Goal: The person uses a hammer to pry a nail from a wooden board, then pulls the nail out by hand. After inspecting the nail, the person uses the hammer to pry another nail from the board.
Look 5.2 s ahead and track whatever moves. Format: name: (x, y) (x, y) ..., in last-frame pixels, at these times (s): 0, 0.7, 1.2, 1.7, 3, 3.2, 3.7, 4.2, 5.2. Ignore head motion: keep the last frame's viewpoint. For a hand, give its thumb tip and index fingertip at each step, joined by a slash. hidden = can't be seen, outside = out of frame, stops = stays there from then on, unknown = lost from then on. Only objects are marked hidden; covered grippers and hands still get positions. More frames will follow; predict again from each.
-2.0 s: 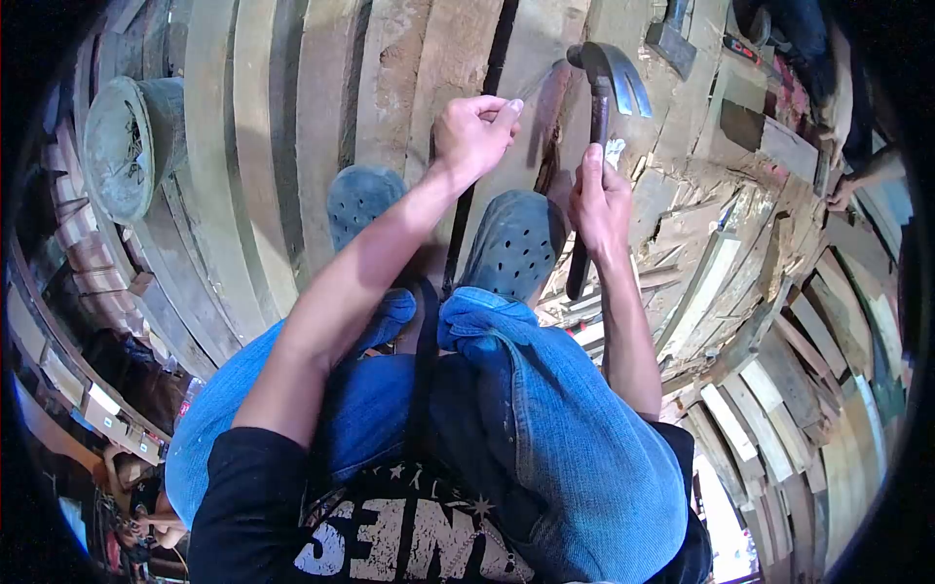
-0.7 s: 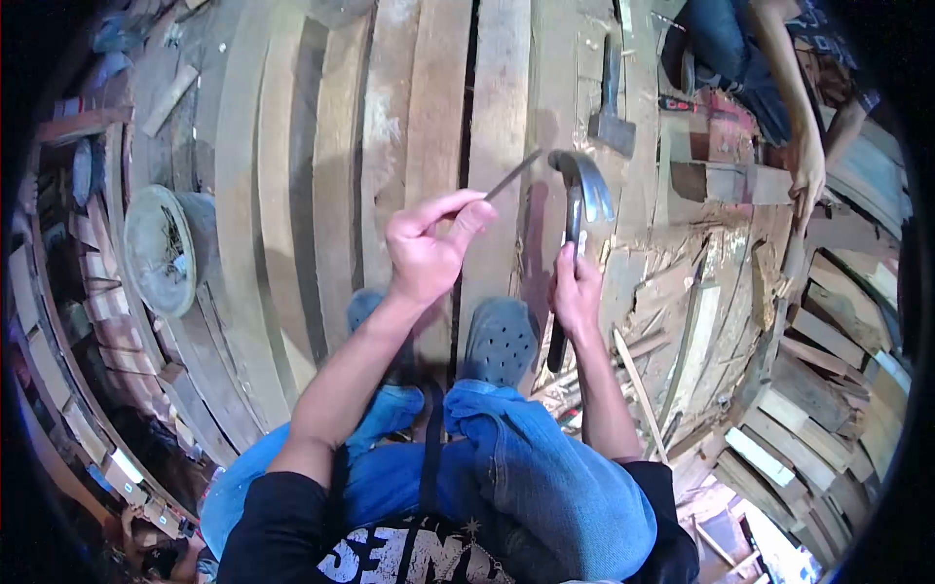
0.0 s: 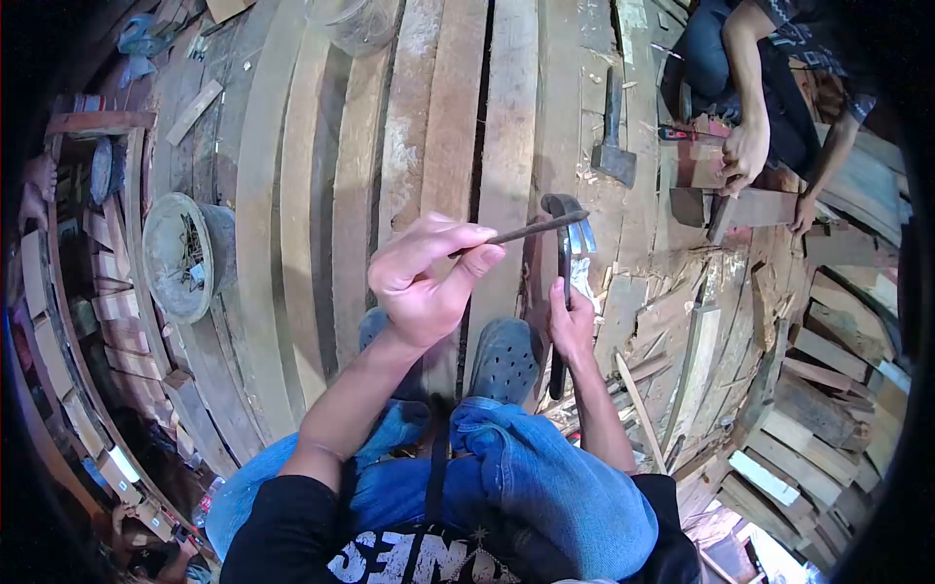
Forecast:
claw hammer: (564, 260) (662, 225) (694, 207) (539, 191) (511, 236) stops
long rusty nail: (529, 229) (546, 250) (557, 269) (503, 218) (729, 343) (699, 408) (713, 400) (713, 411) (694, 412)
long flat grey file: hidden hidden hidden hidden (609, 452) (609, 452) (609, 452) (609, 452) (635, 433)
left hand: (498, 250)/(485, 234) (502, 258)/(492, 246) (502, 263)/(502, 259) (487, 233)/(481, 228) (701, 357)/(709, 350) (691, 410)/(701, 405) (696, 405)/(706, 400) (701, 411)/(712, 409) (664, 404)/(677, 397)
right hand: (555, 280)/(554, 309) (614, 284)/(610, 285) (639, 228)/(658, 279) (570, 235)/(579, 251) (531, 531)/(532, 539) (494, 515)/(494, 524) (452, 504)/(443, 509) (556, 471)/(552, 477) (611, 436)/(606, 443)

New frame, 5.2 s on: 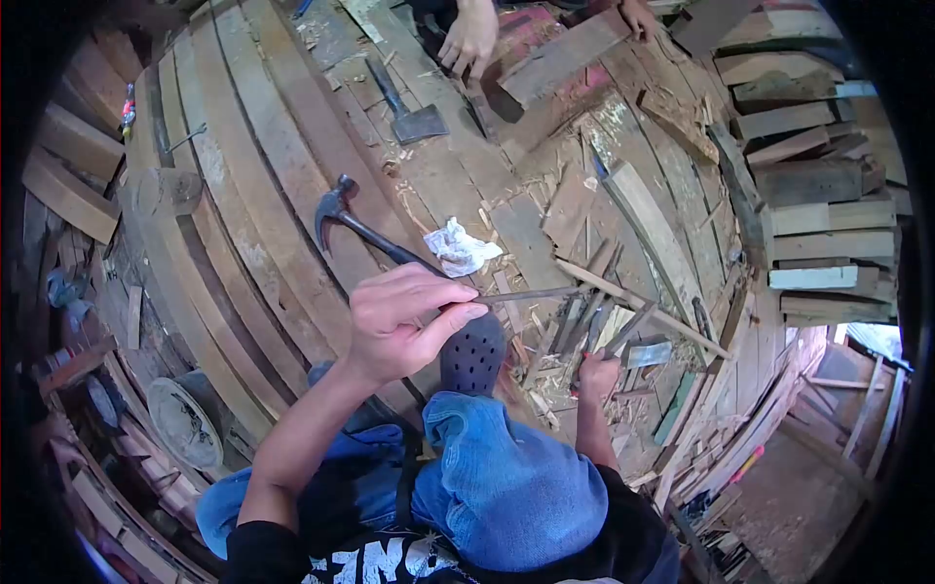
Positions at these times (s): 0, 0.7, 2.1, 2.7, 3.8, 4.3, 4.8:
claw hammer: (374, 238) (374, 238) (408, 216) (445, 254) (439, 266) (435, 260) (435, 255)
long rusty nail: (523, 295) (305, 273) (344, 291) stops
long flat grey file: (627, 331) (510, 103) hidden hidden hidden hidden hidden
left hand: (474, 310)/(468, 297) (276, 299)/(268, 289) (345, 309)/(345, 314) (347, 307)/(349, 310) stops
right hand: (603, 350)/(604, 359) (513, 106)/(497, 109) (394, 266)/(406, 244) (412, 306)/(430, 313) (408, 306)/(425, 314) (403, 303)/(423, 311) (402, 299)/(421, 305)

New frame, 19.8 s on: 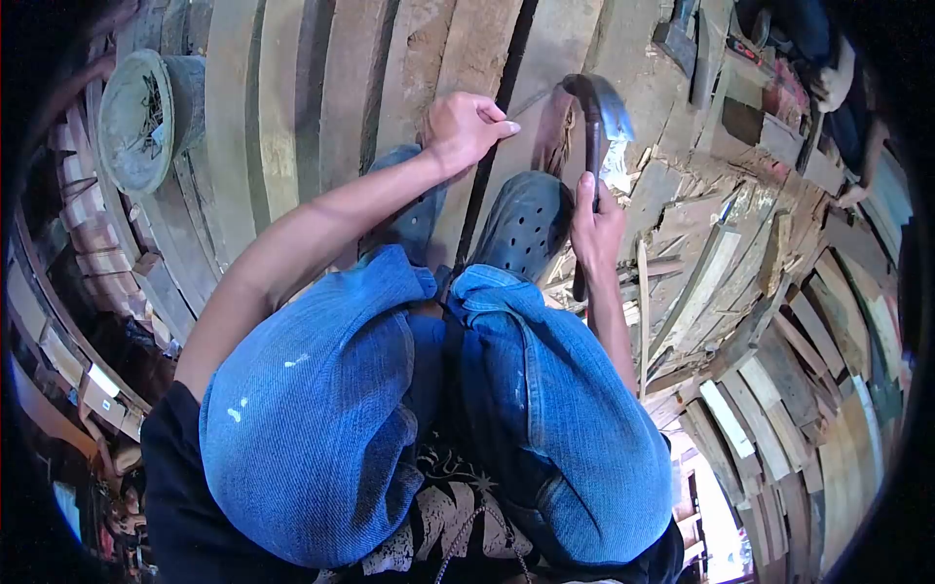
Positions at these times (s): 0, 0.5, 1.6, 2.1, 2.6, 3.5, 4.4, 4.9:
claw hammer: (593, 147) (584, 147) (585, 150) (586, 151) (583, 150) (586, 146) (574, 46) (596, 30)
long rusty nail: (530, 105) (527, 110) (527, 110) (528, 111) (527, 113) (528, 111) (558, 119) (563, 97)
left hand: (518, 128)/(504, 123) (518, 131)/(500, 125) (520, 131)/(500, 125) (519, 134)/(500, 126) (519, 136)/(499, 127) (515, 133)/(496, 125) (524, 139)/(511, 119) (515, 154)/(504, 131)
right hand: (582, 177)/(576, 192) (580, 177)/(579, 197) (578, 177)/(578, 192) (581, 176)/(578, 191) (576, 179)/(575, 197) (579, 174)/(578, 193) (573, 75)/(591, 82) (622, 40)/(623, 29)

